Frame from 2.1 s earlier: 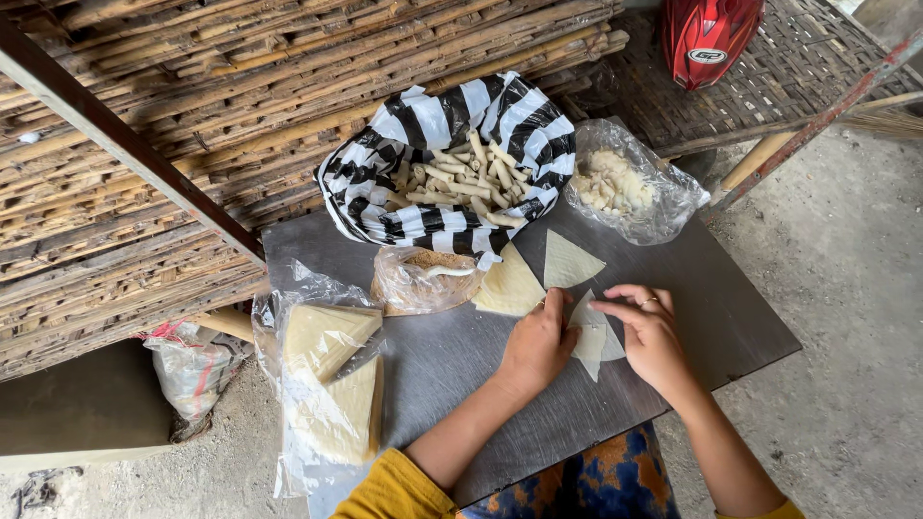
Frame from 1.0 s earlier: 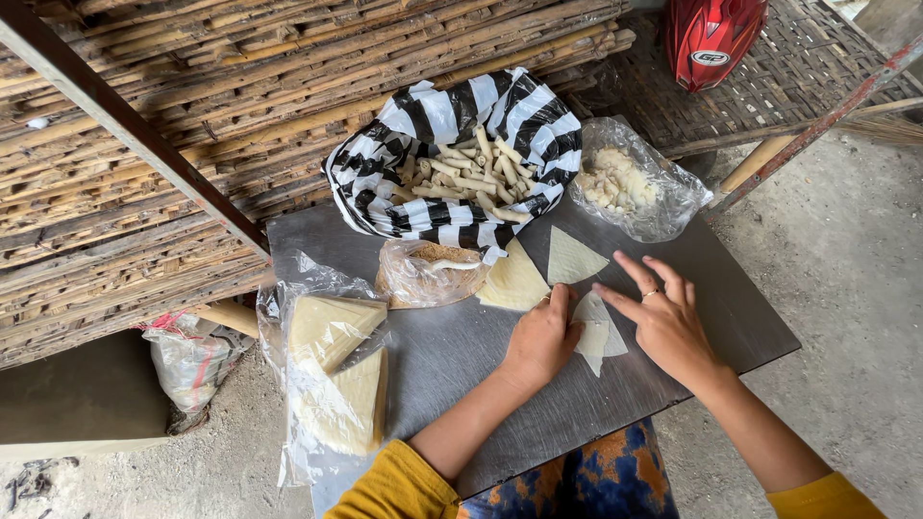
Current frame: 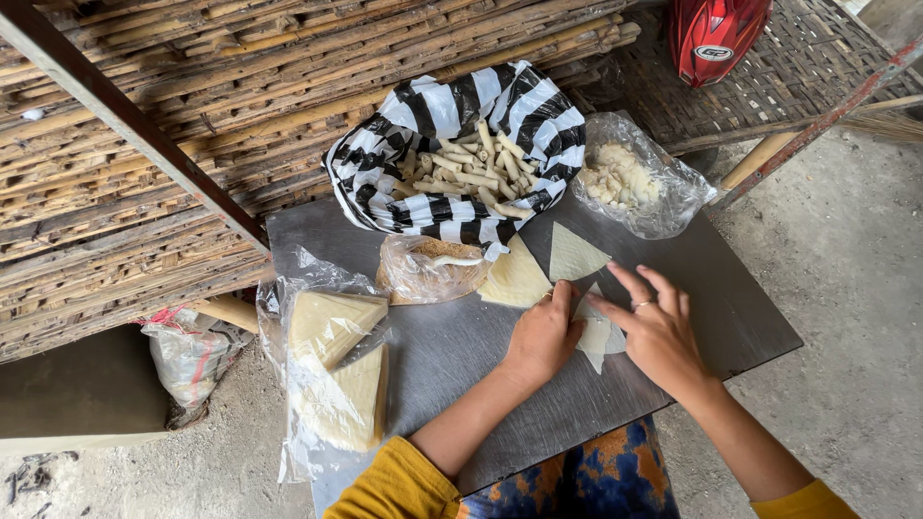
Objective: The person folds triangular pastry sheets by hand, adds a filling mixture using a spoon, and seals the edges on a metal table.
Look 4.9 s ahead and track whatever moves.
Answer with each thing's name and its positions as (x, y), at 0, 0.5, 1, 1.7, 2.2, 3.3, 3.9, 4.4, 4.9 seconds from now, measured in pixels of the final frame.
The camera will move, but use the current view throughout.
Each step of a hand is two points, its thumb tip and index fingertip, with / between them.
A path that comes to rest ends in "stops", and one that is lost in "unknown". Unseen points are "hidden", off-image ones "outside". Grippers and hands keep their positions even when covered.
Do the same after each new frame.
white plastic spoon: (456, 261) (456, 261) (456, 261) (456, 261) (456, 261) (449, 258) (466, 243) (574, 265) (612, 326)
left hand: (579, 324)/(569, 293) (579, 324)/(567, 295) (580, 322)/(569, 295) (578, 322)/(567, 288) (578, 322)/(565, 288) (573, 325)/(569, 316) (572, 324)/(562, 314) (576, 324)/(567, 303) (571, 325)/(570, 301)
right hand: (638, 312)/(594, 295) (644, 316)/(600, 299) (651, 320)/(608, 298) (631, 328)/(589, 303) (651, 337)/(600, 316) (468, 246)/(462, 249) (499, 232)/(488, 232) (630, 262)/(613, 259) (662, 340)/(653, 330)

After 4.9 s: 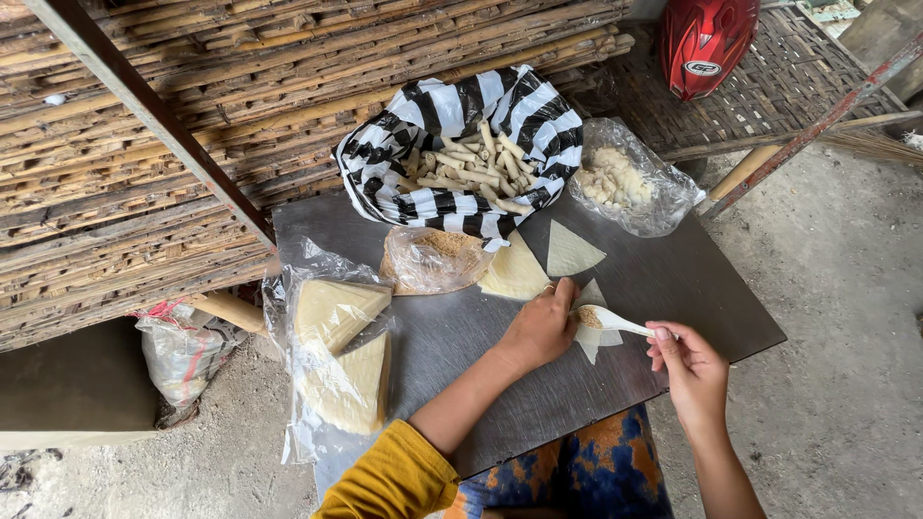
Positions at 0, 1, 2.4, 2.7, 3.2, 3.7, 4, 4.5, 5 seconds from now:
white plastic spoon: (611, 320) (615, 323) (459, 245) stops
triangular pastry sheet: (594, 326) (594, 326) (597, 318) (598, 318) (598, 305) (598, 303) (597, 298) (595, 300) (591, 306)
left hand: (571, 317)/(572, 293) (571, 319)/(573, 291) (571, 341)/(580, 300) (574, 334)/(583, 316) (578, 313)/(577, 307) (583, 322)/(586, 313) (582, 311)/(582, 304) (580, 314)/(581, 311) (578, 309)/(572, 287)
right hand: (660, 332)/(651, 324) (664, 342)/(661, 333) (615, 334)/(628, 330) (611, 323)/(633, 307) (593, 341)/(614, 302) (603, 322)/(602, 314) (599, 314)/(599, 308) (593, 319)/(600, 310) (602, 325)/(598, 312)

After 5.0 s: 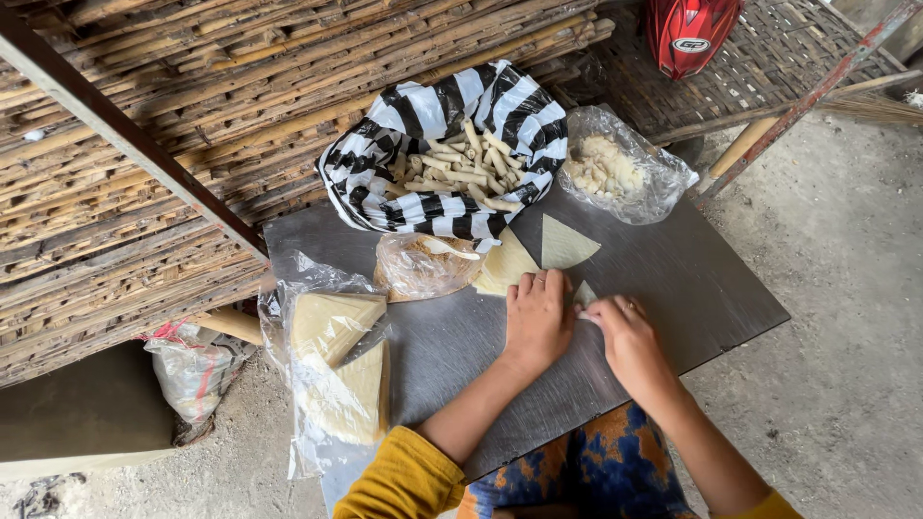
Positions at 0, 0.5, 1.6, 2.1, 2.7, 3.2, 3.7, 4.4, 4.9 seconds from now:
triangular pastry sheet: (584, 304) (586, 283) hidden hidden hidden hidden hidden hidden hidden
left hand: (572, 307)/(564, 286) (540, 280)/(537, 257) (573, 311)/(564, 283) (577, 307)/(568, 282) (578, 308)/(569, 282) (575, 306)/(566, 282) stops
right hand: (597, 321)/(593, 309) (612, 294)/(594, 250) (644, 179)/(622, 164) (642, 200)/(610, 184) (641, 197)/(613, 178) (641, 202)/(609, 192) (607, 258)/(575, 240) (609, 265)/(572, 236) (615, 268)/(579, 239)

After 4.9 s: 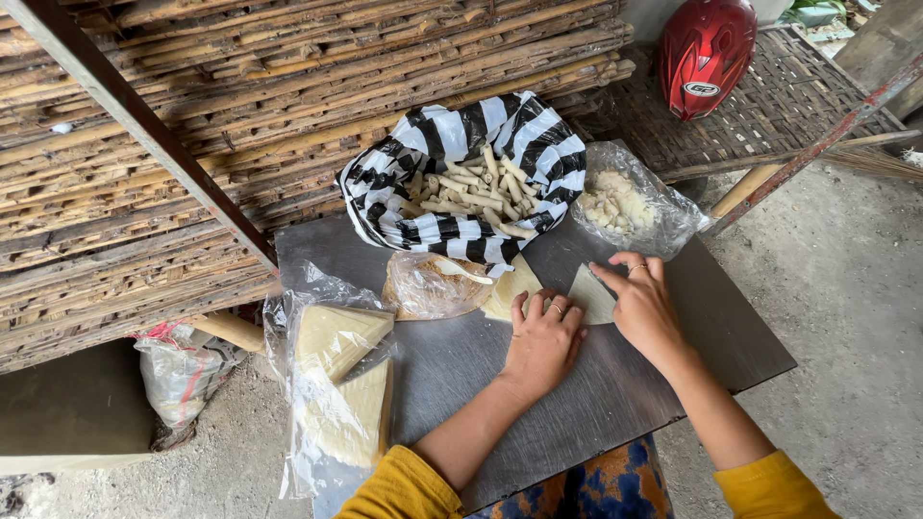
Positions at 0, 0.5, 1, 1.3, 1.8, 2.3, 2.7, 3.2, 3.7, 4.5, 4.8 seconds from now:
white plastic spoon: (461, 272) (461, 272) (461, 272) (461, 272) (461, 272) (461, 272) (461, 272) (455, 270) (477, 264) (550, 271) (609, 308)
left hand: (581, 333)/(577, 312) (583, 332)/(578, 320) (584, 334)/(579, 324) (581, 334)/(578, 324) (580, 335)/(575, 325) (566, 318)/(545, 303) (569, 319)/(558, 288) (572, 334)/(568, 303) (568, 330)/(560, 307) (571, 324)/(559, 306) (558, 318)/(556, 303)
right hand: (628, 298)/(594, 266) (647, 310)/(615, 285) (622, 302)/(595, 272) (620, 294)/(583, 265) (625, 282)/(597, 274) (603, 318)/(590, 298) (542, 289)/(531, 261) (475, 268)/(461, 265) (508, 261)/(495, 254) (602, 273)/(586, 265) (660, 314)/(645, 308)

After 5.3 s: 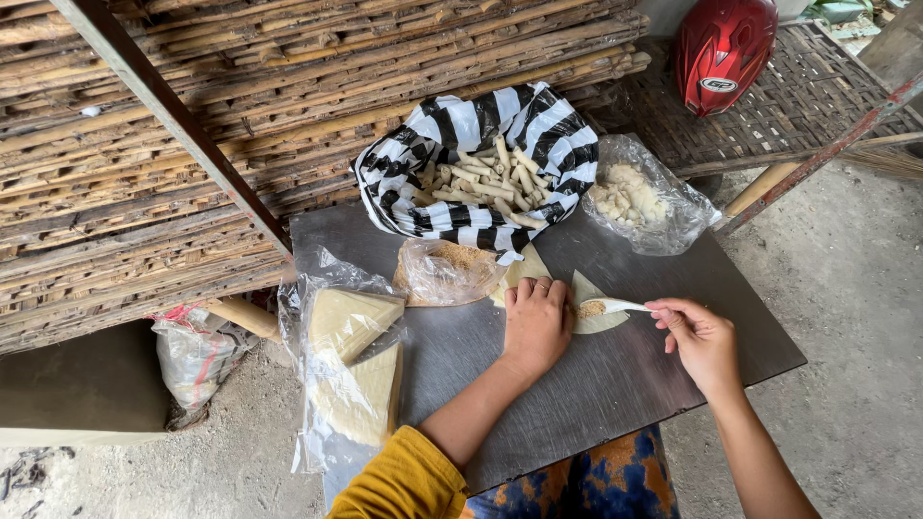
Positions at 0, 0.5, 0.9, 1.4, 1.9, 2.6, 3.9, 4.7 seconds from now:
white plastic spoon: (614, 306) (620, 298) (519, 253) (469, 255) stops
left hand: (566, 310)/(563, 297) (563, 313)/(558, 289) (568, 321)/(559, 288) (566, 325)/(559, 295) (567, 326)/(568, 293) (583, 321)/(559, 305) (582, 324)/(575, 314) (581, 327)/(576, 304)
right hand: (665, 310)/(653, 304) (667, 304)/(656, 299) (569, 253)/(556, 248) (597, 269)/(595, 262) (619, 310)/(628, 302) (627, 321)/(635, 323) (622, 326)/(633, 308) (616, 332)/(629, 304)

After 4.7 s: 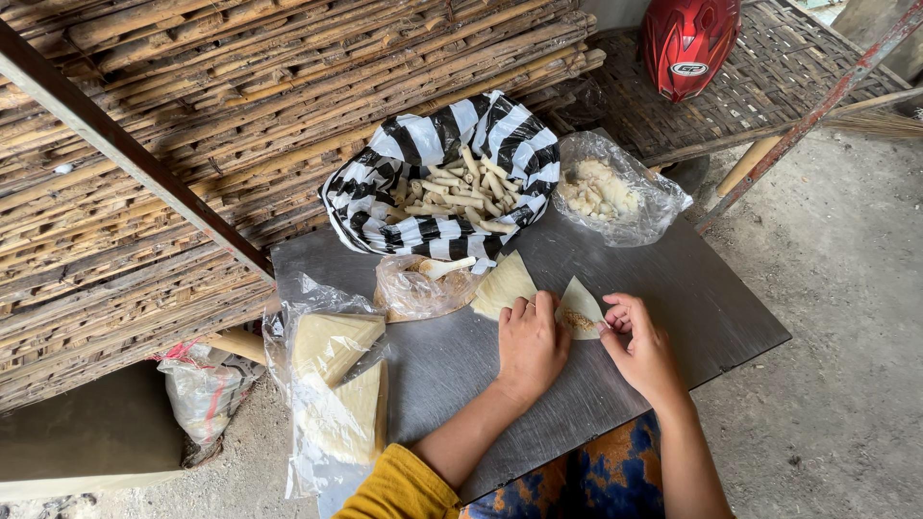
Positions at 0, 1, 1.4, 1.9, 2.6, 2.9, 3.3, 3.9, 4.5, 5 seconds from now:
triangular pastry sheet: (580, 311) (578, 310) (578, 311) (575, 304) (575, 303) (574, 305) (573, 313) (562, 296) (542, 220) hidden
left hand: (561, 327)/(552, 305) (575, 354)/(564, 316) (569, 335)/(566, 325) (566, 315)/(556, 309) (566, 313)/(561, 310) (561, 322)/(563, 317) (565, 327)/(557, 321) (533, 299)/(529, 281) (515, 309)/(508, 277) (485, 285)/(484, 276)
right hand: (596, 327)/(606, 298) (590, 332)/(592, 318) (578, 344)/(579, 324) (579, 316)/(589, 301) (583, 313)/(589, 309) (587, 319)/(584, 312) (583, 320)/(588, 315) (588, 305)/(574, 267) (555, 230)/(555, 219) (510, 293)/(501, 282)

